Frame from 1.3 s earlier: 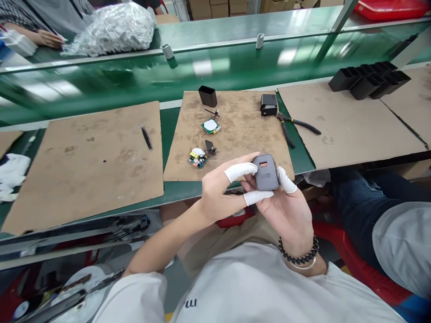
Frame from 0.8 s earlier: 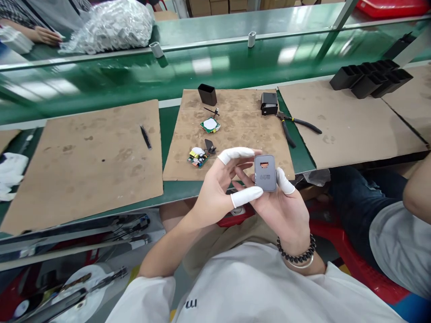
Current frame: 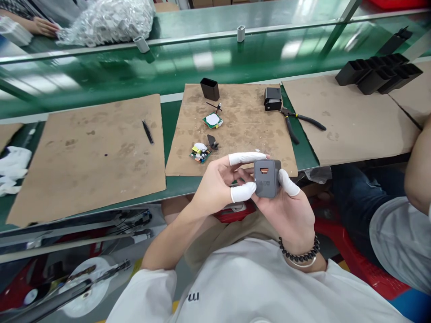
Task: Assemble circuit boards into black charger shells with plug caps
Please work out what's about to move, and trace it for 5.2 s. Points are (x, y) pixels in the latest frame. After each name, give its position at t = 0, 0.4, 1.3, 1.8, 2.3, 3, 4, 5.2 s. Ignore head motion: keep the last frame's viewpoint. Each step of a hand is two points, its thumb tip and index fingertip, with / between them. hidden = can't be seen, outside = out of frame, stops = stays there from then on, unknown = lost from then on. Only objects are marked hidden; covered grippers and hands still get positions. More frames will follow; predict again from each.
dark charger with orange USB port: (267, 178) (262, 169) (266, 165) (235, 176) (215, 175) (228, 64) (121, 70) (121, 70)
black charger shell: (209, 89) (209, 89) (209, 89) (209, 89) (209, 89) (209, 89) (208, 169) (208, 164)
left hand: (262, 186)/(267, 159) (240, 148)/(247, 143) (249, 153)/(251, 157) (225, 143)/(236, 159) (227, 147)/(233, 155) (183, 164)/(189, 176) (208, 185)/(197, 159) (211, 184)/(195, 158)
right hand: (274, 165)/(266, 157) (272, 160)/(262, 154) (265, 165)/(266, 150) (233, 172)/(228, 165) (229, 188)/(215, 160) (227, 69)/(235, 56) (208, 136)/(187, 129) unknown

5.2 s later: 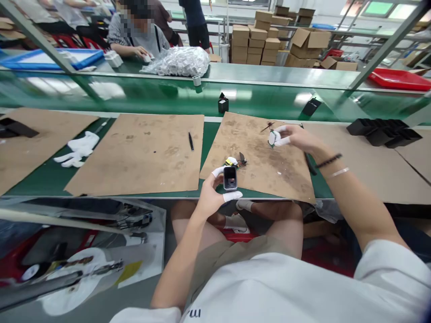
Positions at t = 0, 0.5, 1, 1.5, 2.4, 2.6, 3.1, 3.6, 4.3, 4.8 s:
black charger shell: (230, 178) (244, 187) (249, 188) (234, 202) (236, 208) (235, 209) (234, 211) (240, 211) (247, 212) (251, 212)
green circuit board with plug cap: hidden (265, 188) (272, 190) (261, 200) (262, 206) (261, 207) (253, 210) (255, 210) (259, 210) (262, 211)
left hand: (244, 192)/(229, 169) (266, 196)/(255, 170) (271, 197)/(262, 172) (264, 214)/(250, 182) (264, 218)/(254, 186) (263, 214)/(253, 186) (259, 223)/(244, 187) (262, 222)/(249, 191) (265, 224)/(257, 195) (269, 234)/(264, 197)

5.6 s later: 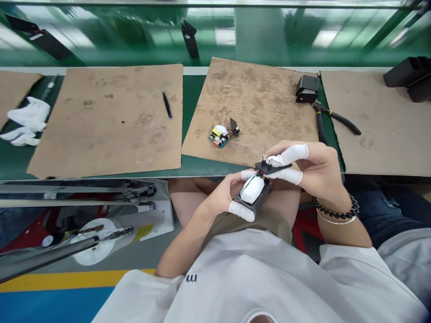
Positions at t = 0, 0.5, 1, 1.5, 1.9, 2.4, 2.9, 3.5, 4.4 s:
black charger shell: (255, 196) (247, 178) (261, 147) (262, 144) (264, 143) (258, 152) (253, 164) (239, 180) outside
green circuit board with plug cap: (253, 188) (259, 178) (270, 144) hidden hidden hidden hidden (243, 172) hidden
left hand: (257, 228)/(266, 185) (263, 188)/(255, 161) (255, 157)/(255, 134) (219, 162)/(217, 149) (244, 168)/(230, 142) (271, 168)/(250, 133) (260, 178)/(253, 145) (228, 180)/(247, 177) (247, 162)/(255, 159)
right hand: (265, 172)/(271, 170) (271, 176)/(268, 171) (264, 151)/(267, 140) (267, 151)/(266, 145) (270, 148)/(274, 145) (269, 154)/(261, 155) (250, 163)/(261, 143) (258, 182)/(253, 168) (250, 44)/(256, 36)

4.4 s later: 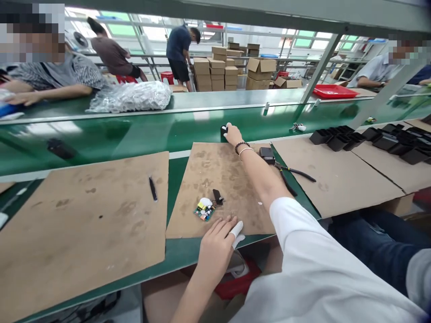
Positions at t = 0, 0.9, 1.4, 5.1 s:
black charger shell: (225, 132) (205, 153) stops
black charger with open plug cap: (267, 155) (259, 158) stops
left hand: (234, 231)/(241, 225) (243, 242)/(247, 234) (222, 237)/(202, 211) (204, 232)/(208, 221)
right hand: (219, 134)/(222, 129) (256, 156)/(263, 154) (268, 154)/(268, 160) (308, 150)/(312, 148)

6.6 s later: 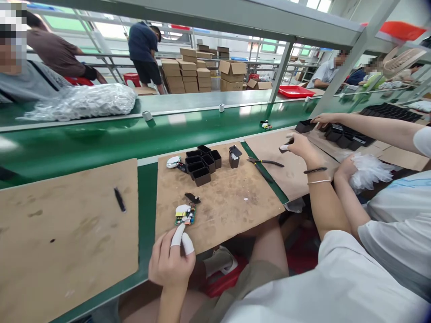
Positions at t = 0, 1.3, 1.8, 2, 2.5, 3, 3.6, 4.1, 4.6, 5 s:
green circuit board with plug cap: (174, 162) (174, 162) (174, 162) (174, 162) (174, 162) (174, 162) (174, 162) (167, 157) (237, 183) (240, 193)
circuit board with yellow parts and plug cap: (266, 125) hidden hidden (249, 137) (251, 177) stops
row of black charger shells: hidden (294, 151) (294, 151) (294, 151) (294, 151) (291, 135) (164, 190) stops
left hand: (181, 233)/(183, 224) (184, 230)/(176, 219) (180, 232)/(176, 220) (182, 231)/(176, 219) (184, 232)/(173, 219) (184, 230)/(176, 219) (183, 231)/(174, 219) (175, 230)/(159, 218) (165, 210)/(163, 199) (221, 217)/(202, 190)

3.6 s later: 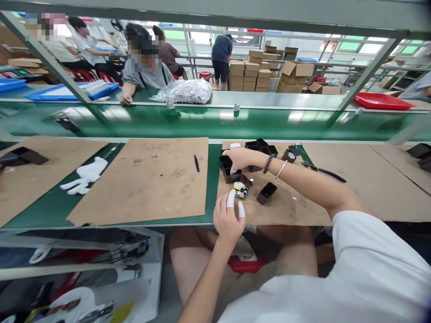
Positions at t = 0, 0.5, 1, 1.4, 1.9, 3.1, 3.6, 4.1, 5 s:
green circuit board with plug cap: (235, 146) (232, 143) (296, 180) (291, 192) (300, 195) (305, 217) (302, 221) (286, 217) (286, 211)
black charger shell: (267, 193) (267, 193) (267, 193) (267, 193) (268, 197) (285, 215) (284, 218) (275, 215) (281, 213)
left hand: (237, 203)/(233, 191) (234, 199)/(225, 185) (230, 181)/(230, 173) (270, 205)/(260, 176) (275, 209)/(263, 187) (292, 222)/(295, 197) (292, 225)/(292, 198) (282, 224)/(281, 199) (290, 228)/(280, 199)
right hand: (235, 167)/(224, 156) (230, 147)/(232, 140) (288, 183)/(294, 176) (292, 191)/(292, 185) (311, 202)/(299, 192) (309, 234)/(306, 207) (305, 238)/(300, 206) (288, 232)/(284, 200) (300, 207)/(289, 198)

